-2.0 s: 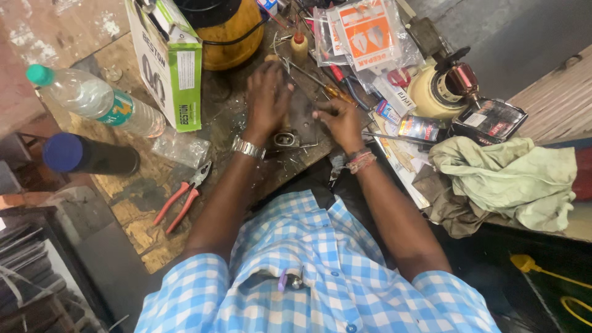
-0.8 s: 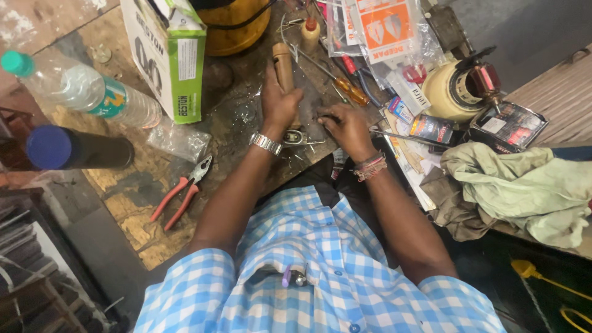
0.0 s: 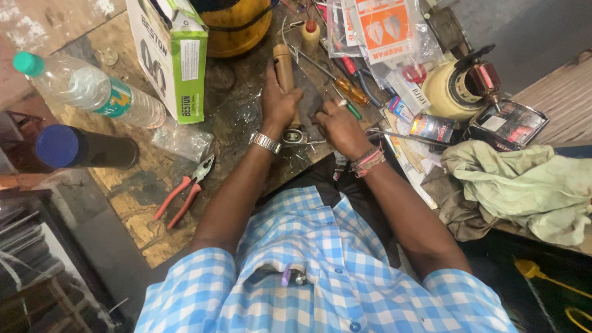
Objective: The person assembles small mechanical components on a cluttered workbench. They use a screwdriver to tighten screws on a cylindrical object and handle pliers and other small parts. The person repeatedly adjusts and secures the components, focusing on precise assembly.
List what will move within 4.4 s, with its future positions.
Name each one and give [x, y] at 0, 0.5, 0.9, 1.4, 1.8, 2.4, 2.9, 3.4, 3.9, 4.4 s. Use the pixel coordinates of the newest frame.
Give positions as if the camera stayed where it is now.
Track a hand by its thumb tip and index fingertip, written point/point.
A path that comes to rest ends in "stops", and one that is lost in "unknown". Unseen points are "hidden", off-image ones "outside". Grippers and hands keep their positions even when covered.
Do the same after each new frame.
red and black screwdriver: [348, 64] [348, 64] [348, 64] [348, 64] [348, 64] [348, 64] [347, 64] [389, 75] [360, 90] [331, 149]
left hand: [300, 90]/[267, 56] [299, 89]/[268, 55] [299, 92]/[268, 57] [299, 92]/[267, 58] [299, 92]/[267, 57] [298, 92]/[268, 57] [299, 93]/[273, 66] [303, 100]/[276, 75] [304, 99]/[278, 70] [304, 99]/[276, 69]
right hand: [319, 126]/[321, 123] [313, 124]/[321, 114] [313, 127]/[317, 113] [312, 127]/[323, 117] [315, 124]/[318, 114] [342, 110]/[340, 97] [348, 73]/[350, 54] [405, 81]/[414, 68] [363, 95]/[381, 73] [335, 170]/[334, 168]

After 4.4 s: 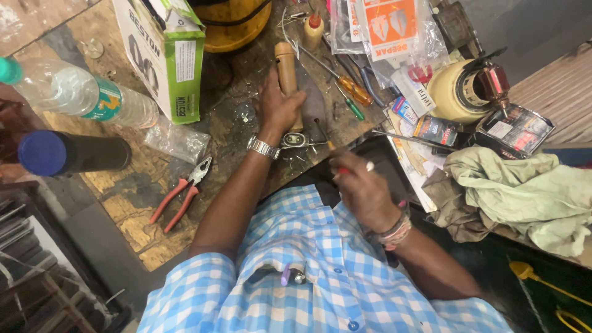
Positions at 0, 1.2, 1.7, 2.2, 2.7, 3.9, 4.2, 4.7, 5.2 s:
red and black screwdriver: [337, 159] [363, 109] [350, 115] [344, 125] [354, 97] [385, 103] [366, 78] stops
small green screwdriver: [351, 105] [351, 105] [351, 105] [351, 105] [351, 105] [351, 105] [351, 105] [342, 102] [335, 101]
left hand: [303, 92]/[273, 60] [306, 112]/[277, 79] [307, 110]/[276, 76] [307, 109]/[277, 77] [307, 106]/[278, 73] [249, 140]/[223, 125] [281, 182]/[251, 143] [279, 181]/[244, 141] [272, 180]/[241, 140]
right hand: [336, 173]/[336, 172] [365, 119]/[380, 105] [350, 128]/[349, 110] [341, 137]/[350, 121] [348, 103]/[366, 81] [387, 119]/[394, 115] [359, 106]/[362, 90] [338, 134]/[339, 123] [335, 134]/[335, 114]

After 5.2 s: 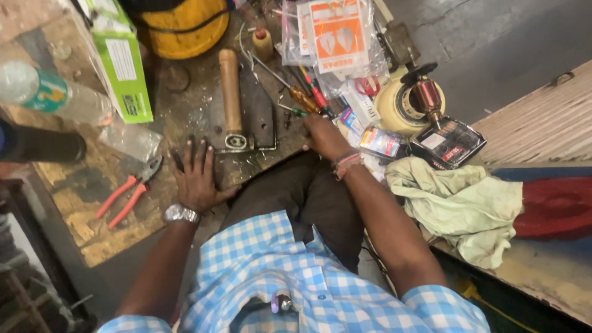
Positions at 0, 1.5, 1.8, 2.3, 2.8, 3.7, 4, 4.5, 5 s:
clothes iron with wooden handle: [234, 106] [234, 106] [239, 109] [243, 117] [247, 117] [241, 114] [239, 116] [248, 119] [255, 123]
left hand: [239, 187]/[209, 146] [231, 149]/[222, 130] [231, 145]/[230, 132] [233, 152]/[229, 145] [241, 148]/[232, 141] [255, 109]/[245, 94] [253, 111]/[240, 92] [262, 112]/[246, 93] [268, 117]/[252, 100]
right hand: [305, 146]/[304, 126] [292, 113]/[297, 105] [279, 96]/[286, 87] [279, 111]/[287, 100] [277, 107]/[286, 88] [259, 96]/[278, 64] [257, 94]/[274, 66] [266, 98]/[284, 61] [274, 101]/[288, 58]

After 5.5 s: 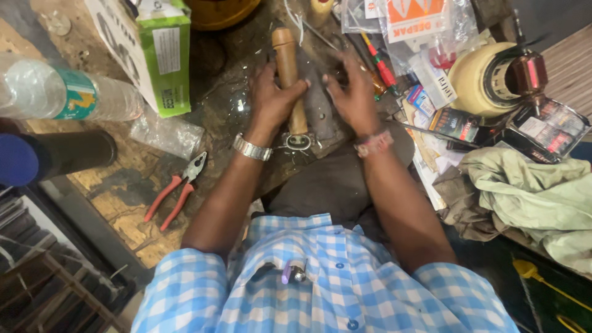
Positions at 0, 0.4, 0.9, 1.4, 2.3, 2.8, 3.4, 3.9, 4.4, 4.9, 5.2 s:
clothes iron with wooden handle: [293, 96] [296, 96] [298, 96] [291, 94] [283, 87] [288, 88] [287, 89] [287, 90] [285, 89] stops
small green screwdriver: [364, 91] [364, 91] [364, 91] [364, 91] [364, 91] [364, 91] [353, 85] [338, 94] [326, 107] [325, 106] [341, 98]
left hand: [305, 87]/[283, 70] [284, 167]/[254, 111] [284, 156]/[266, 91] [282, 149]/[265, 93] [295, 88]/[276, 74] [300, 84]/[288, 73] [299, 86]/[287, 78] [302, 87]/[288, 76] [301, 86]/[290, 79] [296, 81]/[288, 71] [300, 81]/[291, 73]
right hand: [322, 80]/[333, 45] [325, 149]/[322, 77] [333, 144]/[313, 76] [328, 141]/[308, 77] [377, 91]/[380, 80] [392, 86]/[400, 73] [364, 99]/[367, 91] [334, 101]/[339, 90] [323, 118]/[325, 104] [323, 118]/[324, 105] [340, 101]/[346, 89]

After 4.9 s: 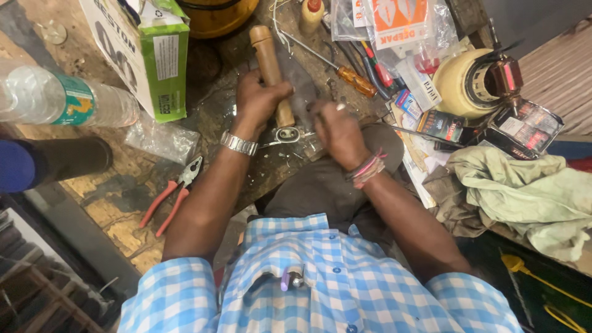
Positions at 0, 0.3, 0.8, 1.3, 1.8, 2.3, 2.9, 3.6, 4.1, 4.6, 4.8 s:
small green screwdriver: [317, 110] [334, 102] [319, 109] [316, 111] [342, 94] [336, 118] [326, 132] stops
left hand: [288, 87]/[280, 78] [293, 87]/[284, 80] [291, 90]/[284, 82] [296, 89]/[287, 77] [294, 84]/[279, 72] [260, 126]/[240, 109] [267, 137]/[249, 113] [274, 142]/[249, 112] stops
right hand: [316, 123]/[316, 110] [331, 106]/[338, 94] [317, 115]/[316, 102] [318, 114]/[317, 104] [335, 96]/[345, 88] [338, 128]/[338, 114] [326, 86]/[328, 70] [311, 111]/[314, 101] [311, 110]/[308, 99] [309, 113]/[316, 98] [309, 115]/[310, 95]

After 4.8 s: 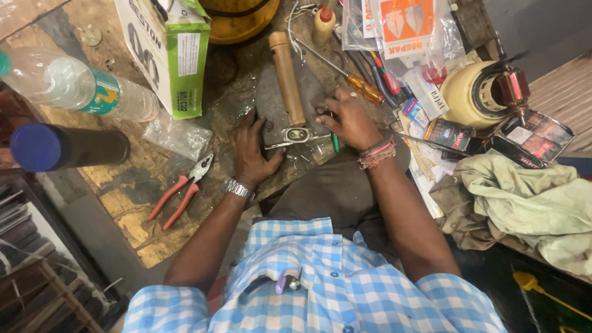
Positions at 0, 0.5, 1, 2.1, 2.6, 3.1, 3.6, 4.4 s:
left hand: [282, 148]/[262, 117] [282, 147]/[262, 118] [282, 146]/[263, 117] [283, 146]/[264, 117] [283, 147]/[264, 118] [283, 147]/[264, 116] [290, 147]/[258, 100] [292, 145]/[265, 99]
right hand: [319, 122]/[320, 103] [315, 121]/[321, 107] [315, 120]/[325, 106] [317, 119]/[329, 107] [319, 121]/[329, 102] [319, 120]/[326, 105] [323, 147]/[324, 76] [322, 144]/[315, 80]

